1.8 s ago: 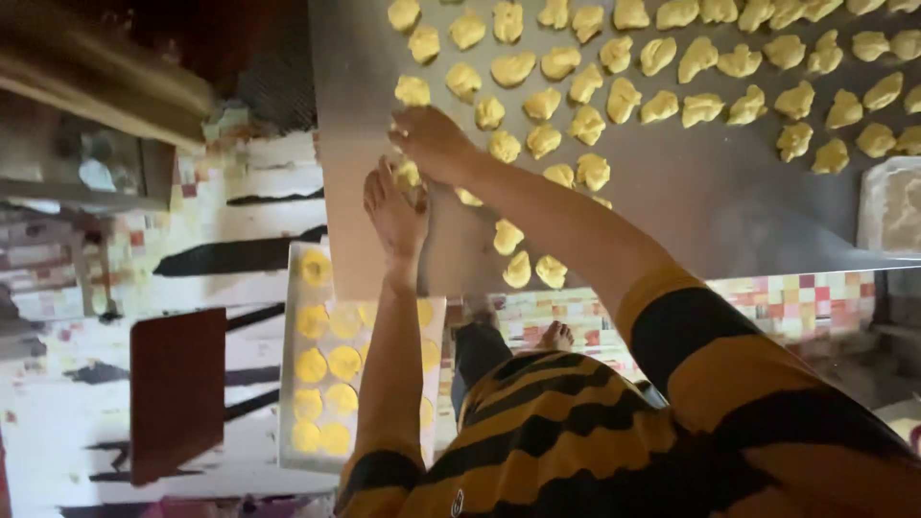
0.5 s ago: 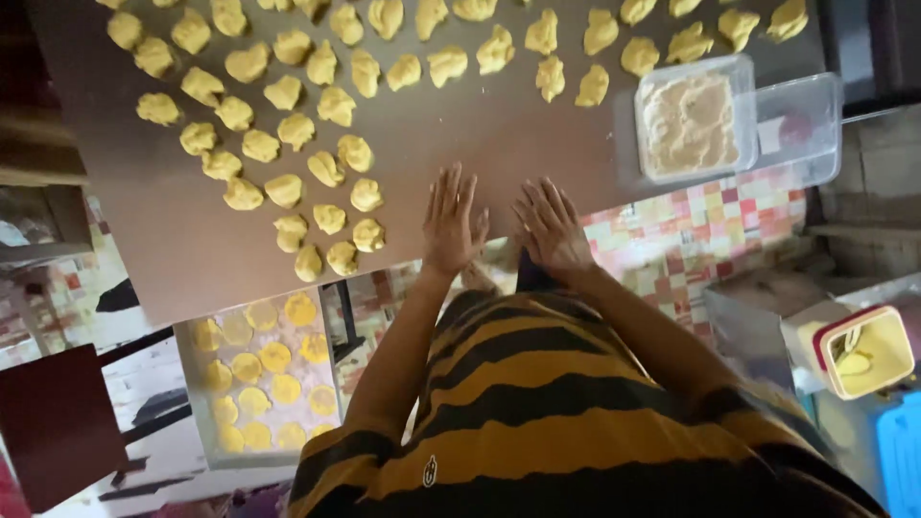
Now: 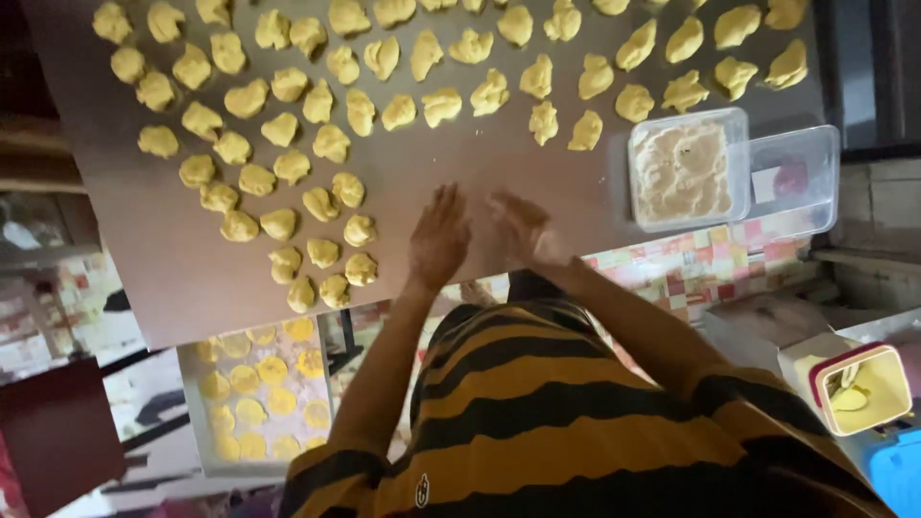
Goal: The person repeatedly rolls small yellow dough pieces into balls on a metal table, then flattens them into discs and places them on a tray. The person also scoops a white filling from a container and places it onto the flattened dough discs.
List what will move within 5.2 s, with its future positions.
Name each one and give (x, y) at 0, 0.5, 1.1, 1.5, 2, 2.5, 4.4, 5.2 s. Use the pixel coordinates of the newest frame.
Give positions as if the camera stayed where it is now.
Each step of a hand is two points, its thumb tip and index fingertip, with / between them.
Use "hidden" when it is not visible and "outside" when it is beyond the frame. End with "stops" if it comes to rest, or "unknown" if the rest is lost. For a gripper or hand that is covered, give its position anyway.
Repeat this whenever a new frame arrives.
left hand: (469, 221)/(460, 195) (453, 215)/(443, 179) (475, 214)/(466, 185) (462, 234)/(456, 201) (490, 242)/(482, 212) (461, 245)/(456, 211) (441, 229)/(435, 211) (471, 228)/(463, 210)
right hand: (500, 216)/(495, 192) (521, 202)/(514, 166) (508, 199)/(506, 160) (527, 207)/(526, 165) (506, 225)/(500, 190) (526, 224)/(521, 192) (532, 215)/(524, 187) (503, 233)/(496, 213)

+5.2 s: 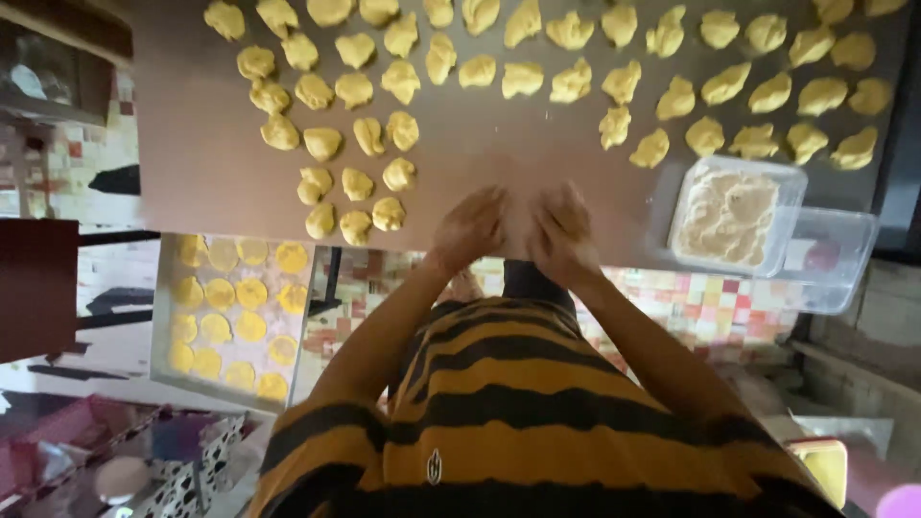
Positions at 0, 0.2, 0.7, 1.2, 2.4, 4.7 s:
left hand: (504, 212)/(503, 191) (461, 198)/(474, 183) (496, 194)/(496, 181) (460, 207)/(472, 189) (486, 196)/(489, 180) (502, 211)/(500, 197)
right hand: (533, 226)/(533, 205) (556, 212)/(557, 185) (543, 192)/(540, 176) (554, 217)/(559, 184) (557, 187)/(556, 175) (536, 200)/(529, 181)

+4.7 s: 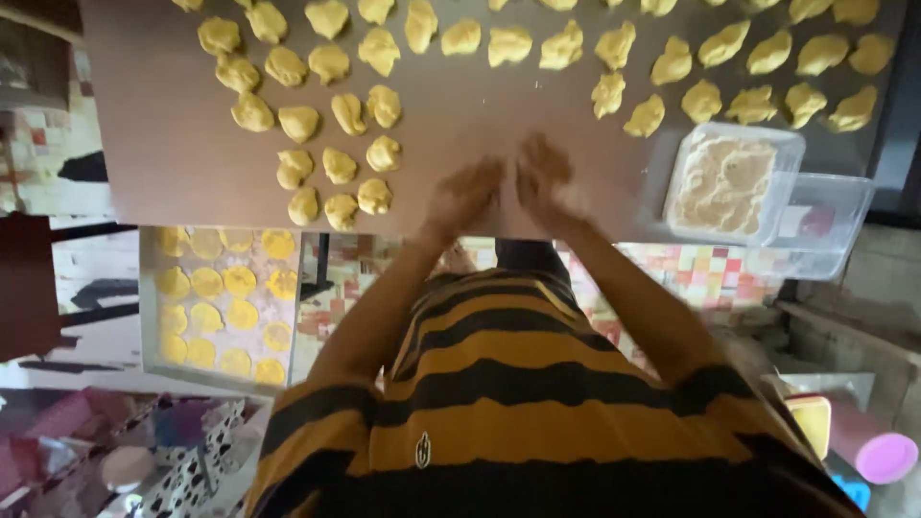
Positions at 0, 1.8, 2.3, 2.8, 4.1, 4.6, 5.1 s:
left hand: (495, 187)/(493, 172) (462, 166)/(459, 147) (485, 205)/(480, 177) (471, 159)/(464, 147) (483, 178)/(484, 163) (460, 194)/(452, 184) (487, 178)/(495, 160)
right hand: (530, 174)/(523, 154) (539, 156)/(539, 134) (532, 190)/(533, 169) (535, 156)/(535, 137) (521, 156)/(532, 137) (562, 180)/(546, 166) (518, 163)/(516, 144)

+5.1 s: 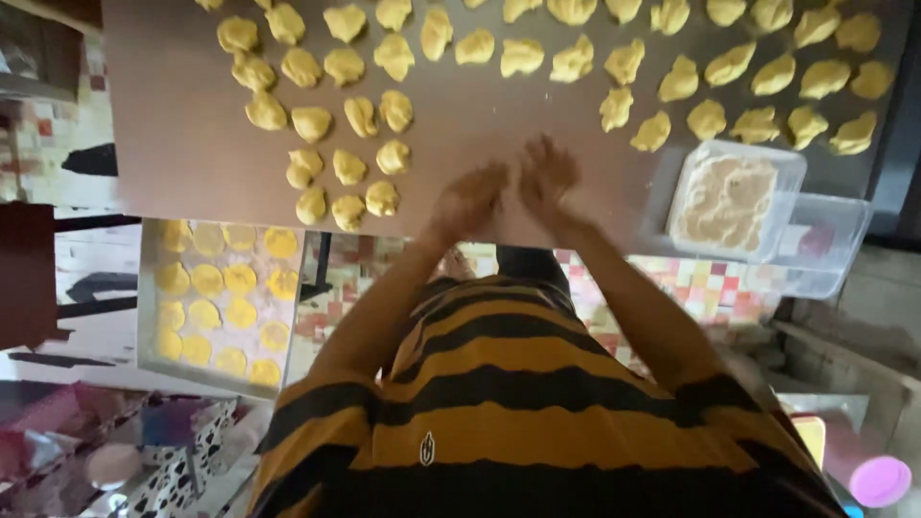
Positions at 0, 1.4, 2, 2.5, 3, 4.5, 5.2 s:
yellow dough piece: hidden hidden hidden hidden hidden (553, 205) (577, 201)
left hand: (494, 189)/(503, 172) (487, 184)/(495, 172) (495, 207)/(498, 193) (464, 194)/(470, 178) (481, 209)/(487, 190) (435, 231)/(445, 207) (428, 220)/(442, 216)
right hand: (525, 176)/(524, 158) (538, 179)/(539, 151) (516, 193)/(512, 176) (543, 180)/(540, 158) (514, 189)/(516, 177) (572, 210)/(567, 207) (592, 204)/(590, 193)

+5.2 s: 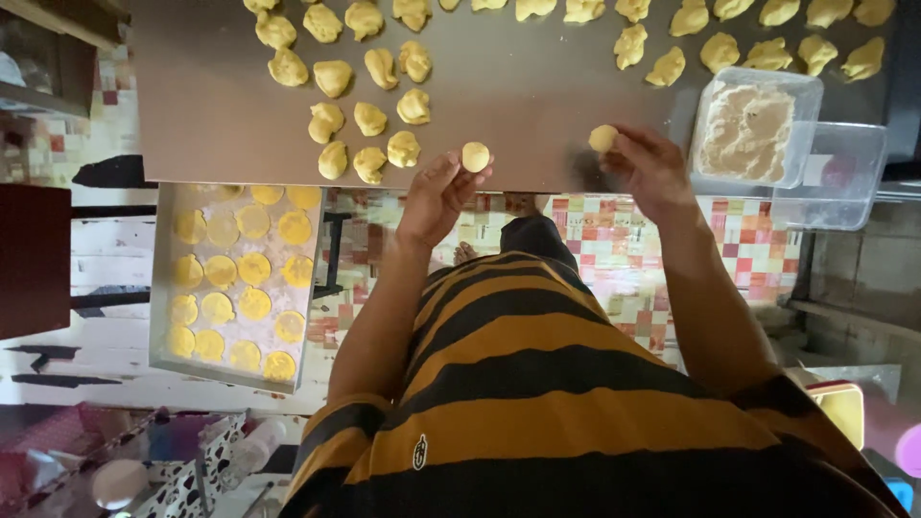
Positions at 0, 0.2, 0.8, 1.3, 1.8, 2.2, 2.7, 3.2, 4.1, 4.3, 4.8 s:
yellow dough piece: (475, 157) (505, 159) (640, 153) (770, 145) (676, 148) (609, 150) (311, 260) (268, 200) (266, 188) hidden hidden
yellow dough piece: (603, 138) (614, 165) (699, 190) (802, 151) (767, 107) (735, 94) (379, 219) (315, 197) (316, 195) hidden hidden
left hand: (458, 157)/(471, 153) (486, 162)/(501, 156) (617, 161)/(614, 139) (748, 160)/(753, 134) (706, 147)/(713, 149) (601, 165)/(588, 148) (317, 268)/(314, 266) (276, 196)/(272, 192) (278, 246)/(261, 235) (244, 232)/(241, 238) (267, 120)/(252, 103)
right hand: (618, 139)/(614, 130) (632, 170)/(619, 154) (719, 200)/(709, 175) (813, 163)/(814, 140) (775, 111)/(775, 97) (750, 91)/(742, 79) (387, 213)/(379, 199) (313, 200)/(313, 192) (326, 250)/(316, 238) (299, 261)/(308, 258) (313, 41)/(281, 47)

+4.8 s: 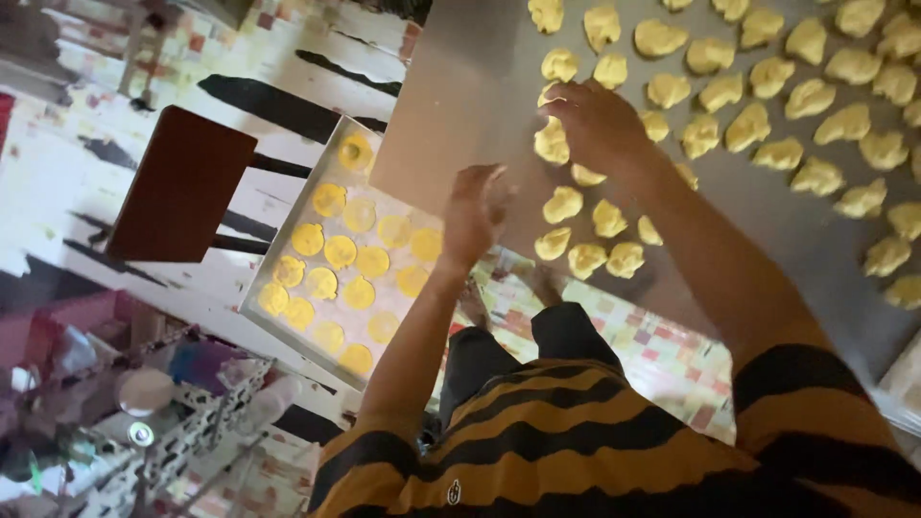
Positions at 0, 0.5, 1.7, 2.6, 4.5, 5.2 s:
yellow dough piece: (551, 141) (527, 167) hidden hidden hidden hidden
left hand: (509, 189)/(500, 167) (530, 171)/(520, 171) (717, 269)/(743, 241) (719, 279)/(738, 258) (686, 264)/(702, 248) (718, 287)/(740, 272)
right hand: (578, 130)/(540, 119) (554, 91)/(547, 97) (800, 315)/(833, 283) (767, 305)/(797, 271) (770, 284)/(787, 267) (748, 296)/(758, 276)

